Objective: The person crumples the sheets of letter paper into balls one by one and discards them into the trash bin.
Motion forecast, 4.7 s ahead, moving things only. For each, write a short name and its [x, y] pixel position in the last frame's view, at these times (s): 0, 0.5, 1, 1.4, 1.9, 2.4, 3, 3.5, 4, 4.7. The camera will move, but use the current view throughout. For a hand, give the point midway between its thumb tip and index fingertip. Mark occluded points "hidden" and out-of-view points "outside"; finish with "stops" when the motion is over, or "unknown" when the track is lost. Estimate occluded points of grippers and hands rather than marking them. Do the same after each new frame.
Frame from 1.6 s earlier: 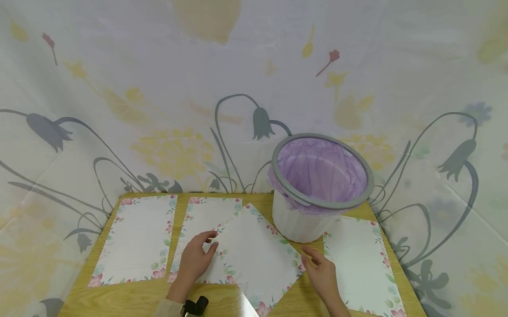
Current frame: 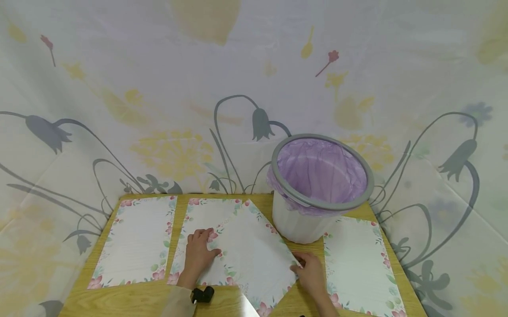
floral-bordered letter paper: [256, 255] [256, 252] [254, 249] [255, 247] [259, 248] [257, 246] [252, 240] [251, 236] [249, 240] [251, 250]
left hand: [219, 238] [219, 234] [219, 230] [224, 233] [237, 240] [249, 246] [258, 250] [262, 249] [248, 237] [248, 238]
right hand: [293, 259] [299, 253] [297, 251] [295, 248] [287, 243] [277, 242] [267, 241] [266, 240] [266, 241] [264, 245]

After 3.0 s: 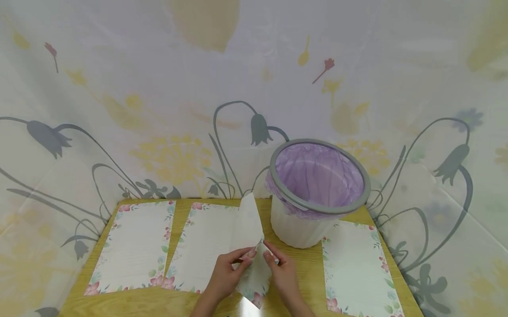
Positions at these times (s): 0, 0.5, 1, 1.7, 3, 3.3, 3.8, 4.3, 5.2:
floral-bordered letter paper: [251, 243] [249, 238] [248, 243] [250, 253] [252, 263] [251, 253] [244, 251] [248, 260] [253, 255]
left hand: [256, 253] [261, 252] [247, 241] [247, 242] [245, 249] [240, 247] [233, 244] [241, 249] [243, 249]
right hand: [266, 245] [265, 243] [265, 245] [263, 249] [263, 250] [260, 250] [257, 252] [258, 258] [267, 252]

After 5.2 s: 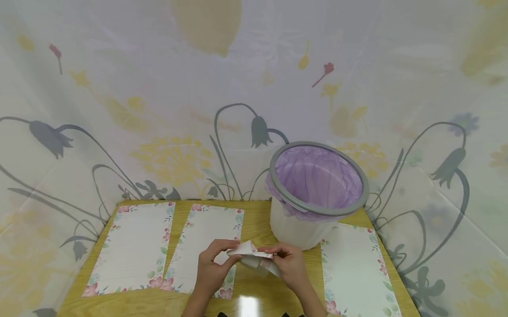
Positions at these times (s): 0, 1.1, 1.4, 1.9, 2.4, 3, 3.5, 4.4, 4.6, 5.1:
floral-bordered letter paper: [252, 256] [250, 258] [253, 265] [253, 265] [248, 260] [246, 262] [247, 273] [252, 264] [252, 263] [252, 267]
right hand: [267, 253] [263, 251] [264, 252] [259, 257] [251, 256] [254, 262] [255, 269] [257, 258] [258, 255] [253, 257]

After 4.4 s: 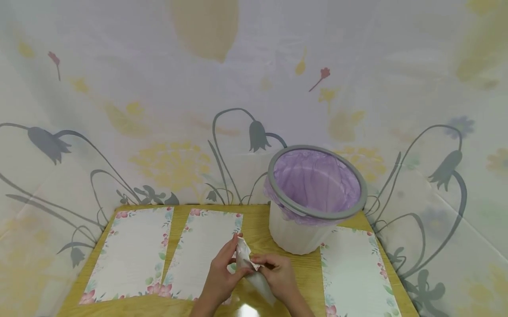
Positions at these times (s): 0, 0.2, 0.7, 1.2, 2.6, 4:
floral-bordered letter paper: [251, 269] [250, 268] [250, 272] [251, 271] [253, 254] [250, 248]
left hand: [247, 251] [246, 248] [248, 252] [250, 253] [239, 244] [252, 244]
right hand: [256, 262] [257, 260] [252, 262] [256, 259] [263, 255] [257, 250]

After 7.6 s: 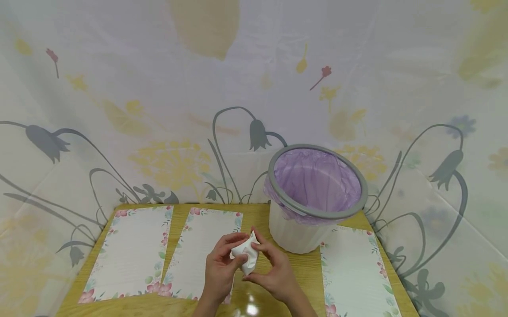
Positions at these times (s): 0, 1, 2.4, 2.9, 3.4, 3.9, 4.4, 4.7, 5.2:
floral-bordered letter paper: [246, 254] [251, 253] [249, 252] [248, 248] [241, 243] [238, 242] [238, 241] [237, 229] [248, 203]
left hand: [249, 245] [252, 250] [248, 246] [248, 244] [242, 240] [239, 240] [240, 238] [238, 226] [247, 200]
right hand: [249, 260] [255, 253] [253, 253] [264, 245] [312, 232] [368, 213] [371, 191] [362, 190] [362, 189]

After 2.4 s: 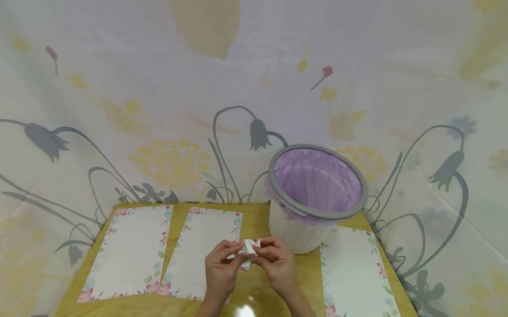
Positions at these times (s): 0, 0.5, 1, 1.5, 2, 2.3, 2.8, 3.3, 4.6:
floral-bordered letter paper: [248, 252] [248, 248] [241, 243] [238, 242] [238, 241] [237, 229] [248, 203] [283, 176] [316, 166]
left hand: [248, 246] [248, 244] [242, 240] [239, 240] [240, 238] [238, 226] [247, 200] [278, 170] [322, 157]
right hand: [253, 253] [264, 245] [312, 233] [368, 214] [372, 191] [363, 191] stops

